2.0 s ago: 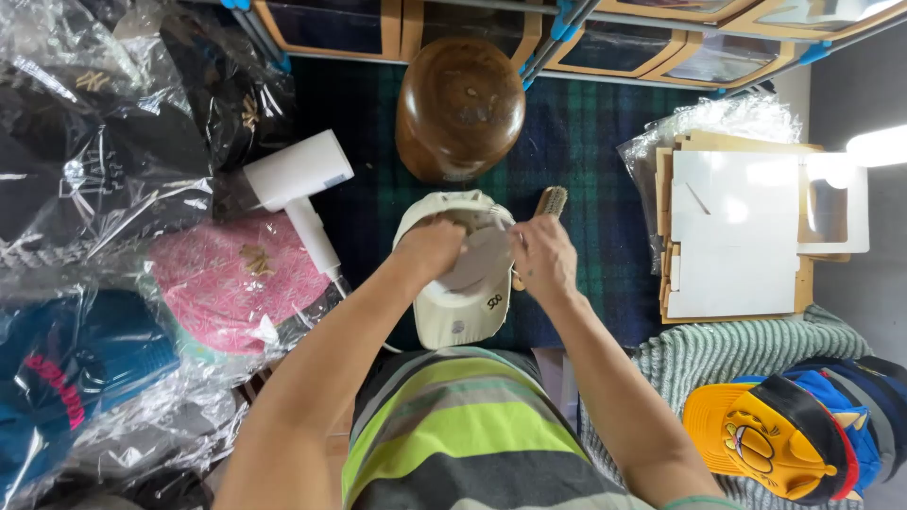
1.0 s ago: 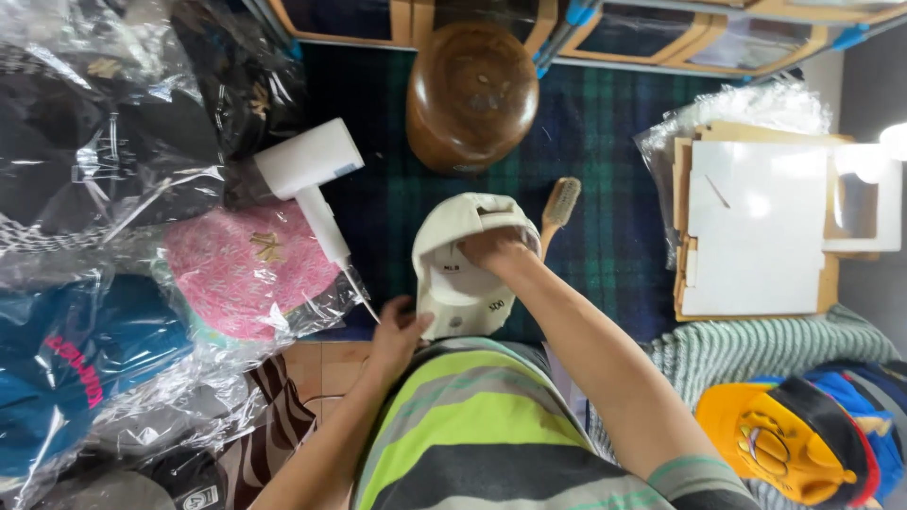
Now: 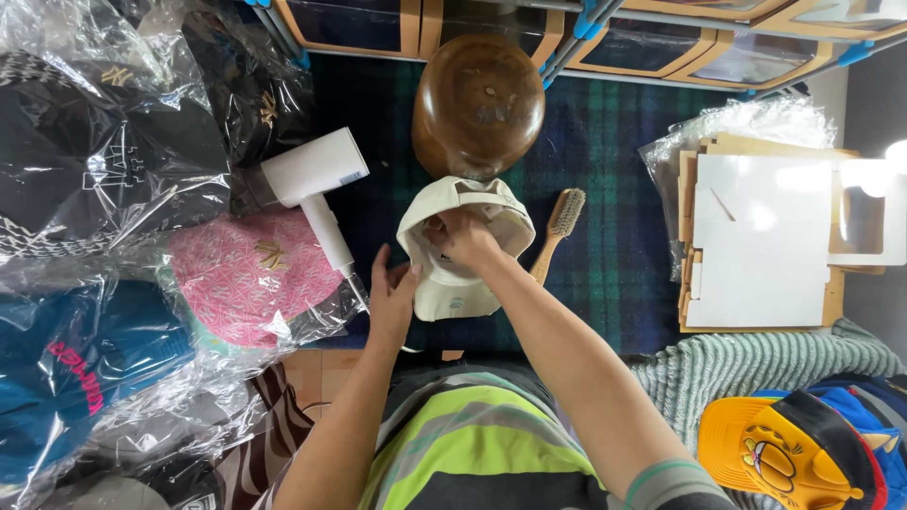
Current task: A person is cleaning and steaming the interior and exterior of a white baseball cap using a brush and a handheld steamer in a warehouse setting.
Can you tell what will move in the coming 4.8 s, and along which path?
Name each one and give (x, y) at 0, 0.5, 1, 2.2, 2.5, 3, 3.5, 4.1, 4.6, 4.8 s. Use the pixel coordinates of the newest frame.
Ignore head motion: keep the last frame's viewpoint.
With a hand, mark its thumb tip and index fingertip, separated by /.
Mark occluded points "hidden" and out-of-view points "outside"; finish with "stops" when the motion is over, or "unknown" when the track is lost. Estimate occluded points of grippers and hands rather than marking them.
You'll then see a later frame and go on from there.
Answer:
white baseball cap: (459, 248) (455, 247) (461, 248) (462, 246) (471, 250) (498, 269) (486, 215) (482, 112) (474, 196) (467, 213)
left hand: (417, 265)/(383, 248) (414, 253)/(412, 247) (411, 259)/(379, 223) (428, 278)/(404, 255) (446, 293)/(434, 279) (388, 237)/(438, 232) (410, 183)/(404, 146) (417, 46)/(422, 39) (430, 175)/(402, 142) (396, 161)/(405, 142)
right hand: (426, 228)/(434, 222) (418, 222)/(420, 212) (487, 250)/(495, 245) (491, 279)/(496, 260) (437, 300)/(452, 250) (557, 295)/(547, 261) (566, 207)/(556, 152) (554, 57)/(541, 53) (543, 150)/(533, 136) (539, 171)/(529, 153)

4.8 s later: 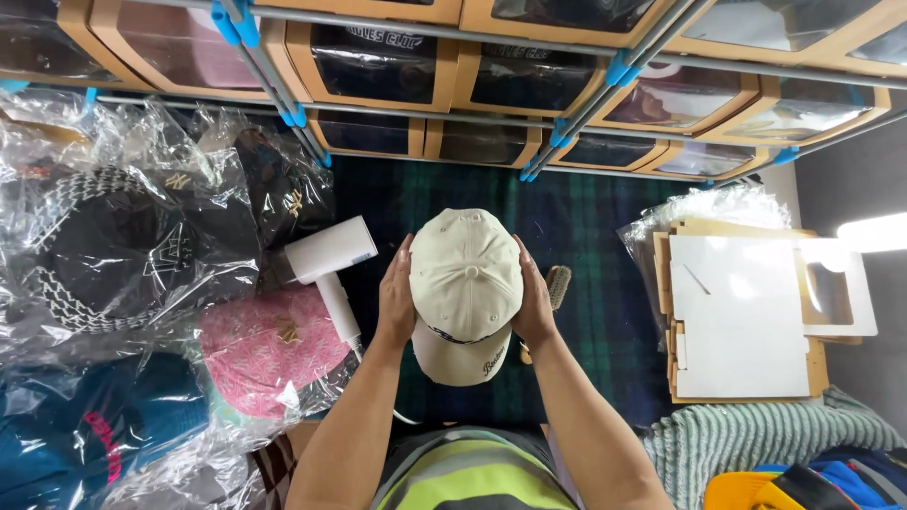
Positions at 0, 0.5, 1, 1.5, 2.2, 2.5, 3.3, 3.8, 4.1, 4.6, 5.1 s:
wooden hand brush: (551, 302) (551, 302) (551, 302) (551, 302) (550, 308) (545, 306) (525, 227) (546, 321) (535, 318) (550, 260) (540, 285)
left hand: (403, 250)/(410, 232) (417, 232)/(428, 227) (420, 327)/(411, 314) (445, 231)/(448, 214) (430, 337)/(409, 320) (421, 338)/(424, 335) (422, 358)/(421, 351) (422, 356)/(418, 348) (424, 361)/(422, 356) (420, 356)/(421, 357) (420, 352)/(424, 351)
right hand: (524, 256)/(516, 239) (519, 226)/(508, 224) (503, 331)/(508, 311) (495, 242)/(489, 223) (533, 330)/(550, 327) (533, 327)/(552, 328) (543, 253)/(540, 234) (544, 348)/(541, 326) (547, 355)/(546, 329) (551, 275)/(546, 266) (548, 323)/(547, 299)

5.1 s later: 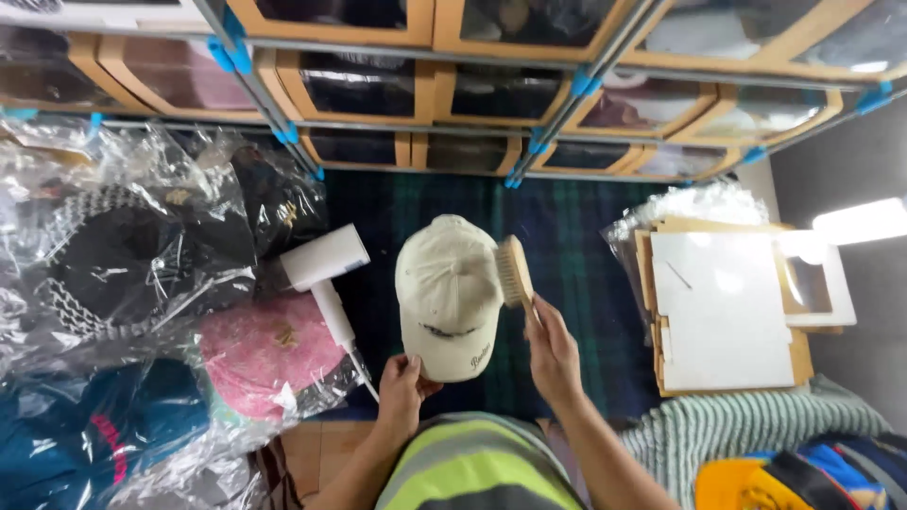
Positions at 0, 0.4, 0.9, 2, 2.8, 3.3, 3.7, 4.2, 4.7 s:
wooden hand brush: (519, 283) (532, 247) (443, 274) (379, 247) (382, 318) (399, 242) (394, 241) (378, 347) (499, 299)
left hand: (414, 356)/(418, 356) (402, 356)/(400, 352) (436, 301)/(424, 268) (364, 262)/(364, 241) (382, 331)/(373, 316) (396, 266)/(392, 239) (388, 256)/(385, 254) (389, 365)/(373, 360) (402, 346)/(404, 332)
right hand: (532, 322)/(531, 300) (539, 280)/(539, 270) (476, 320)/(475, 308) (479, 285)/(484, 269) (485, 275)/(492, 249) (493, 274)/(505, 248) (500, 269)/(503, 246) (418, 404)/(424, 360) (502, 327)/(515, 307)

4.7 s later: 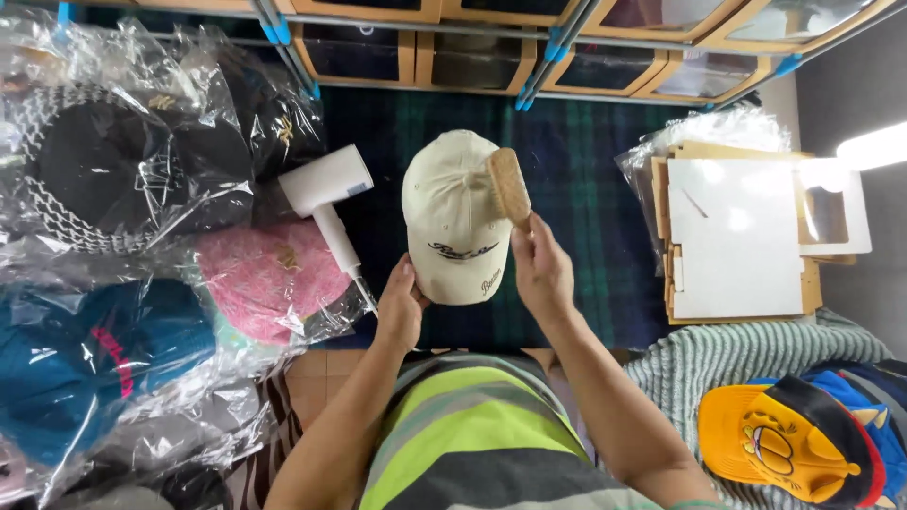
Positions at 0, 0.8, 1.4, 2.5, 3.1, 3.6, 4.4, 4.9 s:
wooden hand brush: (514, 200) (519, 287) (473, 273) (532, 237) (580, 204) (567, 200) stops
white handheld steamer: (325, 190) (325, 190) (325, 190) (325, 190) (325, 190) (325, 190) (328, 190) (278, 107)
left hand: (408, 262)/(409, 252) (416, 263)/(425, 261) (414, 269)/(421, 269) (414, 266)/(423, 266) (413, 262)/(418, 264) (411, 152)/(419, 143) (348, 218)/(336, 230) (312, 149)/(298, 154)
right hand: (515, 235)/(529, 215) (529, 312)/(536, 297) (498, 276)/(495, 280) (538, 260)/(520, 275) (574, 234)/(580, 224) (511, 137)/(491, 134) (525, 163)/(510, 165) (509, 176)/(517, 155)

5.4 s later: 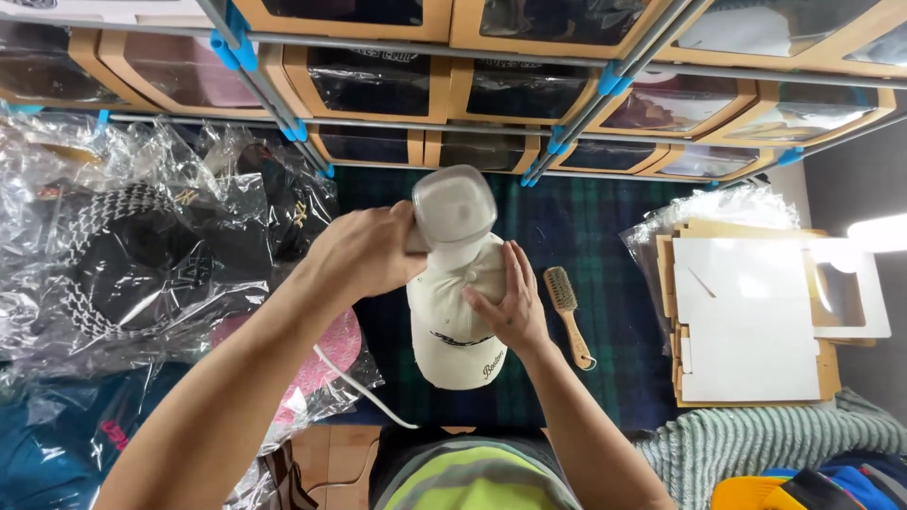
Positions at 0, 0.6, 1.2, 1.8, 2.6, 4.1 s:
white handheld steamer: (453, 220) (477, 216) (494, 219) (506, 216) (463, 206) (364, 285)
left hand: (428, 266)/(406, 232) (438, 250)/(429, 222) (447, 251)/(442, 219) (464, 250)/(456, 221) (438, 245)/(420, 226) (366, 305)/(363, 312)
right hand: (463, 295)/(506, 244) (462, 296)/(514, 245) (461, 294)/(515, 246) (462, 295)/(518, 246) (488, 275)/(516, 244) (489, 241)/(496, 227)

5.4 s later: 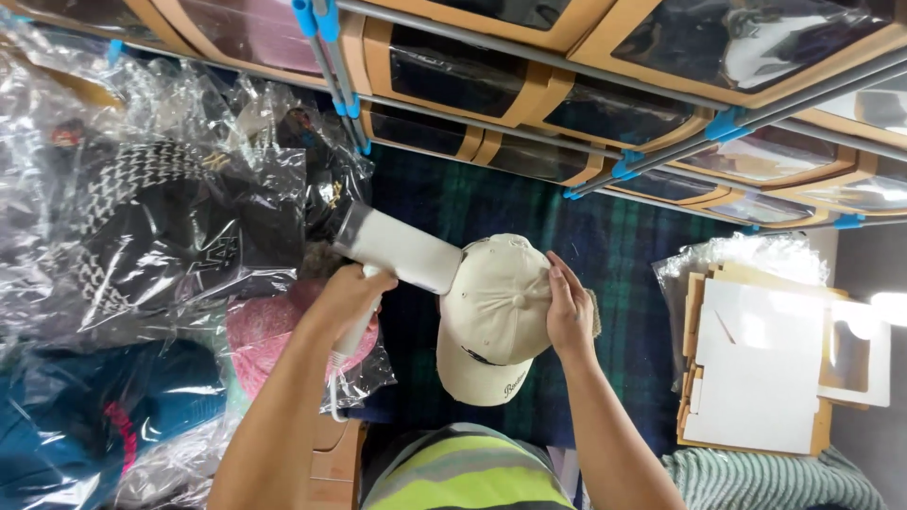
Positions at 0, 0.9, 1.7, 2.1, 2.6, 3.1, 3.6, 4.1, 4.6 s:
white handheld steamer: (397, 255) (534, 244) (551, 243) (598, 220) (534, 220) (385, 294) (390, 295) (411, 232) (394, 359)
left hand: (394, 281)/(385, 293) (496, 282)/(471, 253) (506, 275)/(488, 255) (554, 234)/(542, 231) (515, 259)/(485, 232) (387, 326)/(377, 328) (393, 333)/(382, 336) (412, 261)/(392, 274) (401, 395)/(388, 376)
right hand: (556, 267)/(548, 250) (568, 287)/(559, 267) (572, 294)/(558, 271) (572, 291)/(558, 278) (557, 266)/(545, 248) (559, 266)/(545, 249) (558, 266)/(544, 252) (558, 269)/(545, 255) (540, 284)/(538, 257)

